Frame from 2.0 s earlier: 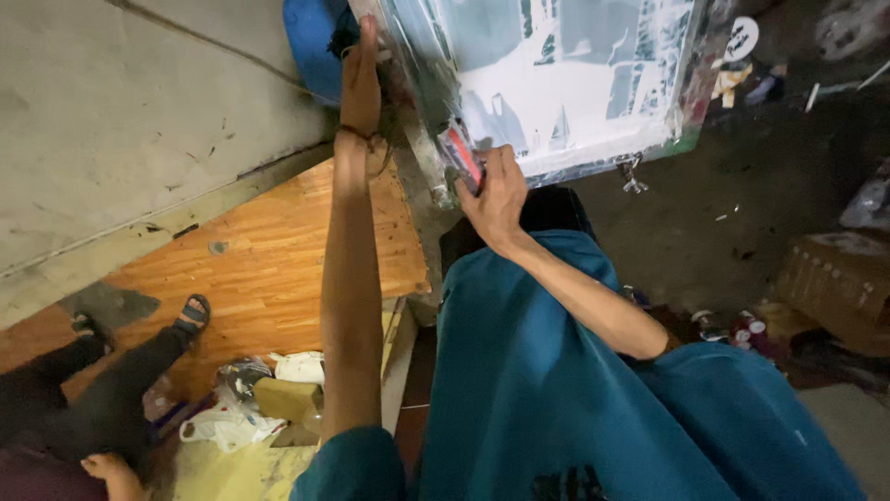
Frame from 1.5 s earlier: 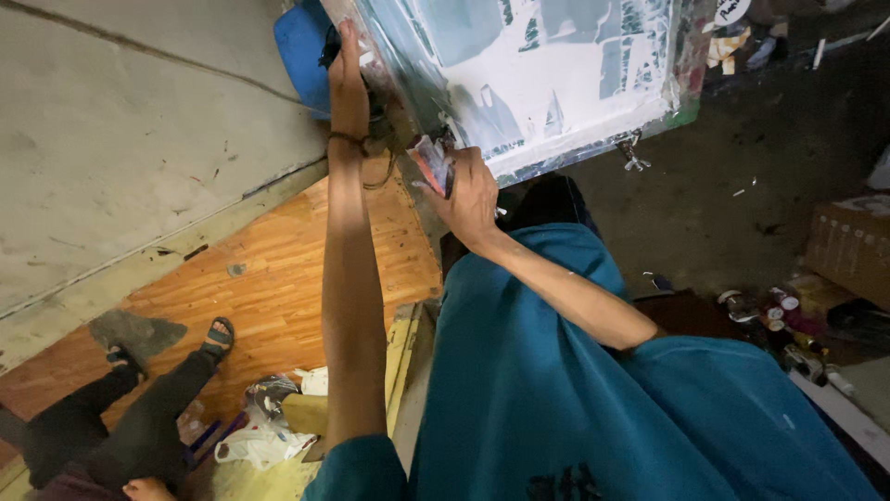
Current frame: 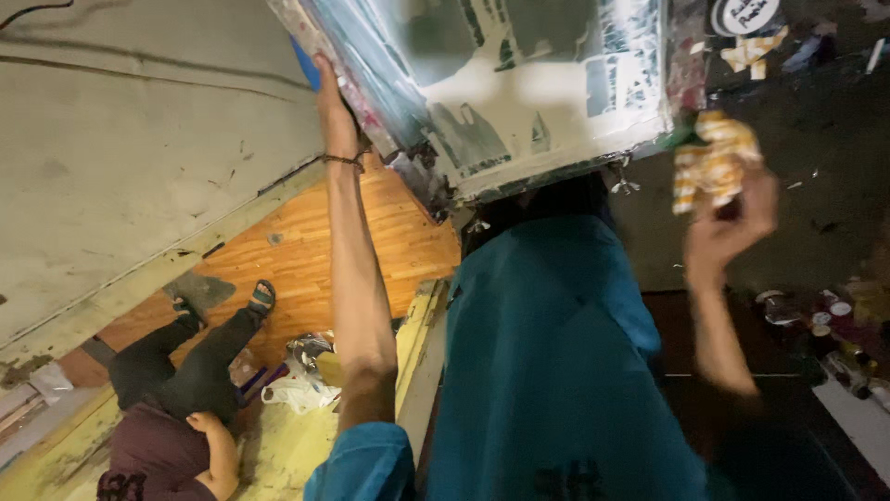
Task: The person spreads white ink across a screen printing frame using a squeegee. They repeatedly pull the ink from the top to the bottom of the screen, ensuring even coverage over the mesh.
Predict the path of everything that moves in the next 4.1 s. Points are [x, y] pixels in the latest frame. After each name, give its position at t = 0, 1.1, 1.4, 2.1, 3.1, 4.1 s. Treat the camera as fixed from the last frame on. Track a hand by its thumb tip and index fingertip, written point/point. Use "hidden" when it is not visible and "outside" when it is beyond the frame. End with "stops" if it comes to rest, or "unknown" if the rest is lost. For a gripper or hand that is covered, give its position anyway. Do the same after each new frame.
screen printing frame: [494, 35] [488, 55] [485, 57] [481, 61] [484, 60] [485, 49]
yellow and white rag: [713, 161] [433, 170] [435, 174] [431, 187] [410, 186] [415, 215]
left hand: [318, 70]/[326, 53] [415, 163]/[321, 72] [417, 163]/[319, 73] [421, 158]/[318, 69] [404, 136]/[317, 70] [393, 126]/[320, 64]
right hand: [713, 191]/[732, 179] [454, 201]/[435, 177] [451, 198]/[435, 180] [444, 212]/[432, 199] [434, 207]/[418, 192] [436, 233]/[430, 219]

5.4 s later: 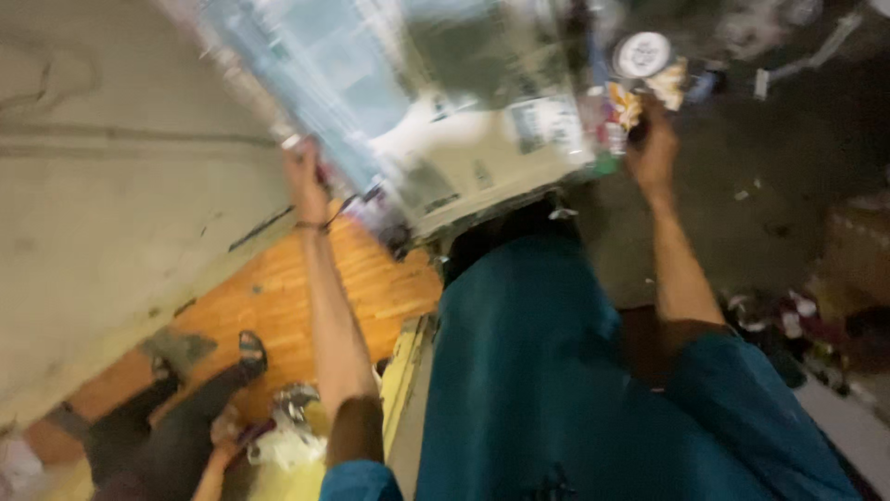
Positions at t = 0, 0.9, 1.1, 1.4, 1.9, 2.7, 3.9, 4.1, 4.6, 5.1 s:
screen printing frame: [410, 63] [412, 85] [403, 75] [400, 65] [408, 61] [409, 74] [402, 53] [405, 49] [394, 44] [398, 39]
small red and grey squeegee: [378, 220] [396, 204] [404, 194] [415, 205] [419, 209] [422, 172] [501, 162] [486, 158] outside [467, 104]
left hand: [315, 146]/[310, 137] [292, 141]/[299, 114] [288, 136]/[297, 111] [285, 130]/[298, 116] [283, 136]/[311, 124] [280, 142]/[305, 131] [255, 149]/[268, 124] [261, 145]/[273, 124] [268, 152]/[305, 152] [272, 132]/[300, 121]
right hand: [626, 132]/[647, 94] [401, 235]/[420, 218] [416, 226]/[431, 211] [424, 231]/[438, 220] [440, 228]/[437, 207] [441, 191]/[435, 170] [527, 182]/[512, 165] [512, 165]/[501, 156] outside [501, 111]/[477, 92]

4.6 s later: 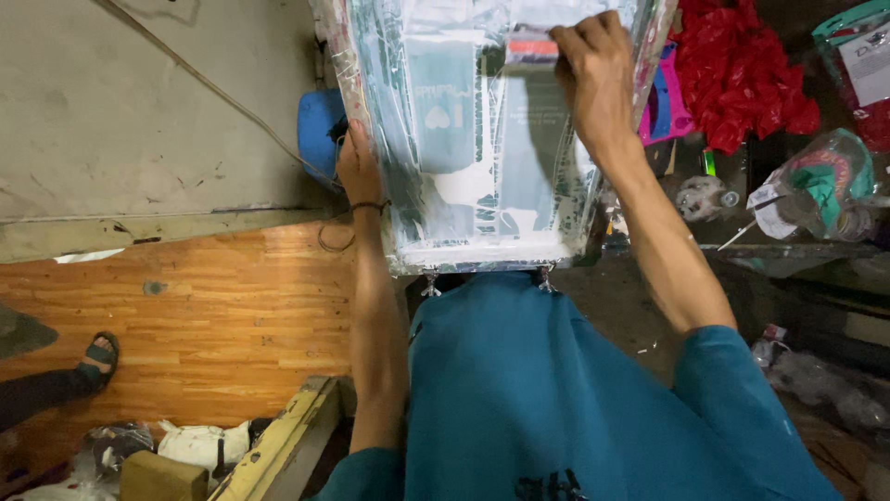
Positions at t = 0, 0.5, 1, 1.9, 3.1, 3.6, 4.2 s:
small red and grey squeegee: [534, 49] [518, 169] [508, 89] [432, 103] [457, 183] [515, 250] [519, 243]
left hand: [354, 133]/[375, 150] [363, 121]/[380, 127] [379, 103]/[386, 122] [365, 123]/[375, 130] [366, 106]/[379, 125] [350, 120]/[366, 118] [346, 114]/[355, 110]
right hand: [566, 65]/[555, 44] [539, 184]/[531, 163] [535, 101]/[522, 87] [454, 118]/[444, 110] [469, 206]/[463, 187] [505, 267]/[514, 249] [529, 254]/[525, 247]

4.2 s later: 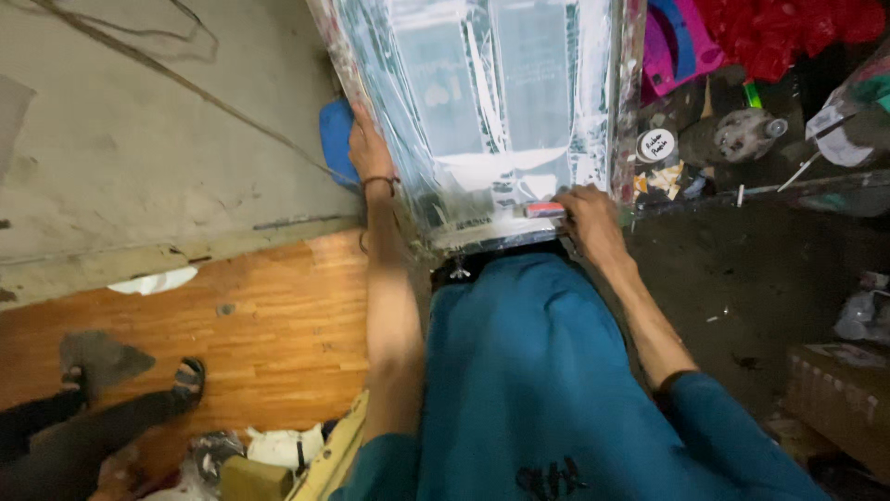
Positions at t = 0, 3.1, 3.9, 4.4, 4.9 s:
screen printing frame: [489, 84] hidden hidden [475, 96] [474, 91]
small red and grey squeegee: [547, 210] [521, 157] [498, 184] [486, 163] [458, 222]
right hand: [559, 220]/[554, 213] [516, 175]/[534, 157] [518, 193]/[498, 180] [494, 186]/[496, 167] [465, 235]/[457, 229]

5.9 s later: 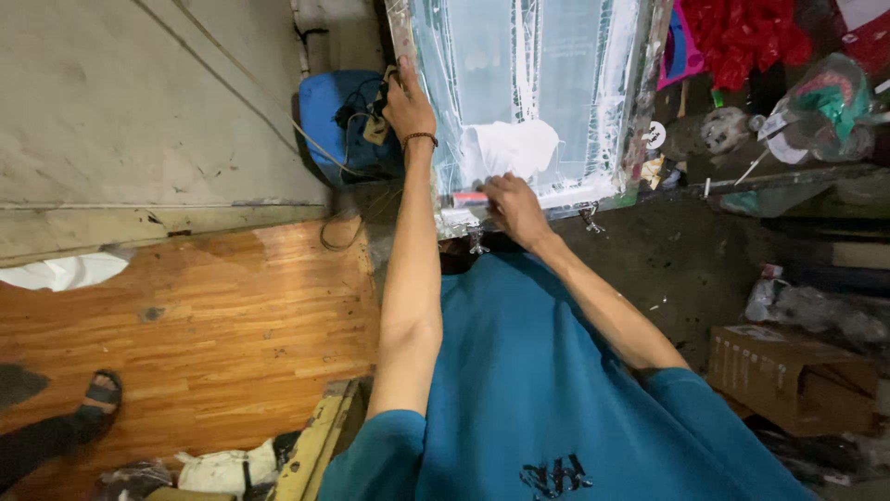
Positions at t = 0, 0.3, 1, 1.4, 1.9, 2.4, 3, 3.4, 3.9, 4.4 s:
screen printing frame: [526, 67] [529, 64] [521, 53] [516, 60] [527, 60] [530, 52] [530, 52] [513, 60] [523, 49] [548, 38]
small red and grey squeegee: [473, 199] [516, 152] [547, 189] [562, 160] [563, 155] [549, 142] outside [537, 40] [495, 153] outside
left hand: [402, 58]/[410, 67] [402, 53]/[411, 67] [402, 54]/[402, 76] [398, 52]/[392, 67] [401, 58]/[399, 73] [399, 63]/[404, 75] [404, 63]/[413, 84] [406, 59]/[410, 90] [403, 57]/[412, 84] [412, 86]/[417, 101]
right hand: [490, 209]/[475, 198] [523, 175]/[522, 156] [558, 205]/[550, 194] [578, 171]/[571, 160] [576, 176]/[574, 156] [566, 157]/[560, 144] [617, 2]/outside [556, 37]/[544, 26] [517, 161]/[512, 156] [522, 7]/outside

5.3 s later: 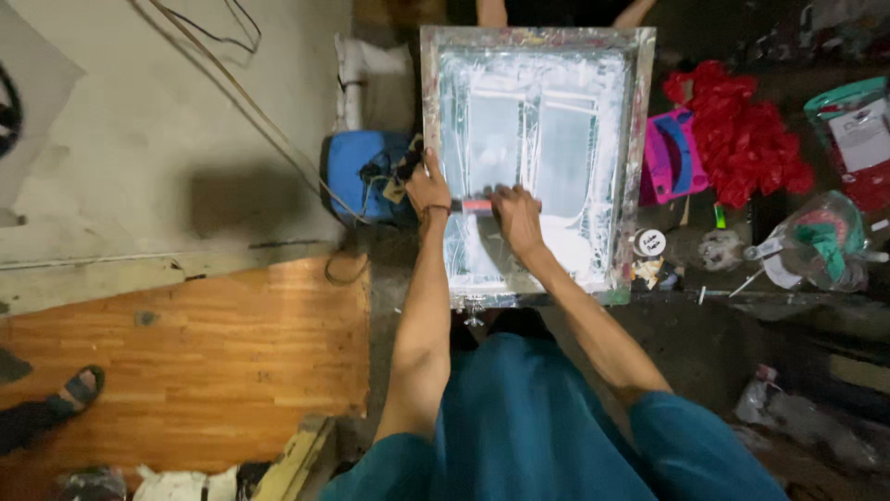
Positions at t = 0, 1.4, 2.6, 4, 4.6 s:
small red and grey squeegee: [480, 205] [523, 271] [568, 277] [549, 279] [548, 281]
left hand: [429, 147]/[433, 169] [422, 157]/[424, 161] [428, 166]/[434, 163] [425, 157]/[433, 177] [419, 163]/[428, 172]
right hand: [495, 212]/[487, 211] [536, 274]/[529, 273] [582, 293]/[567, 271] [553, 299]/[552, 278] [554, 304]/[552, 286]

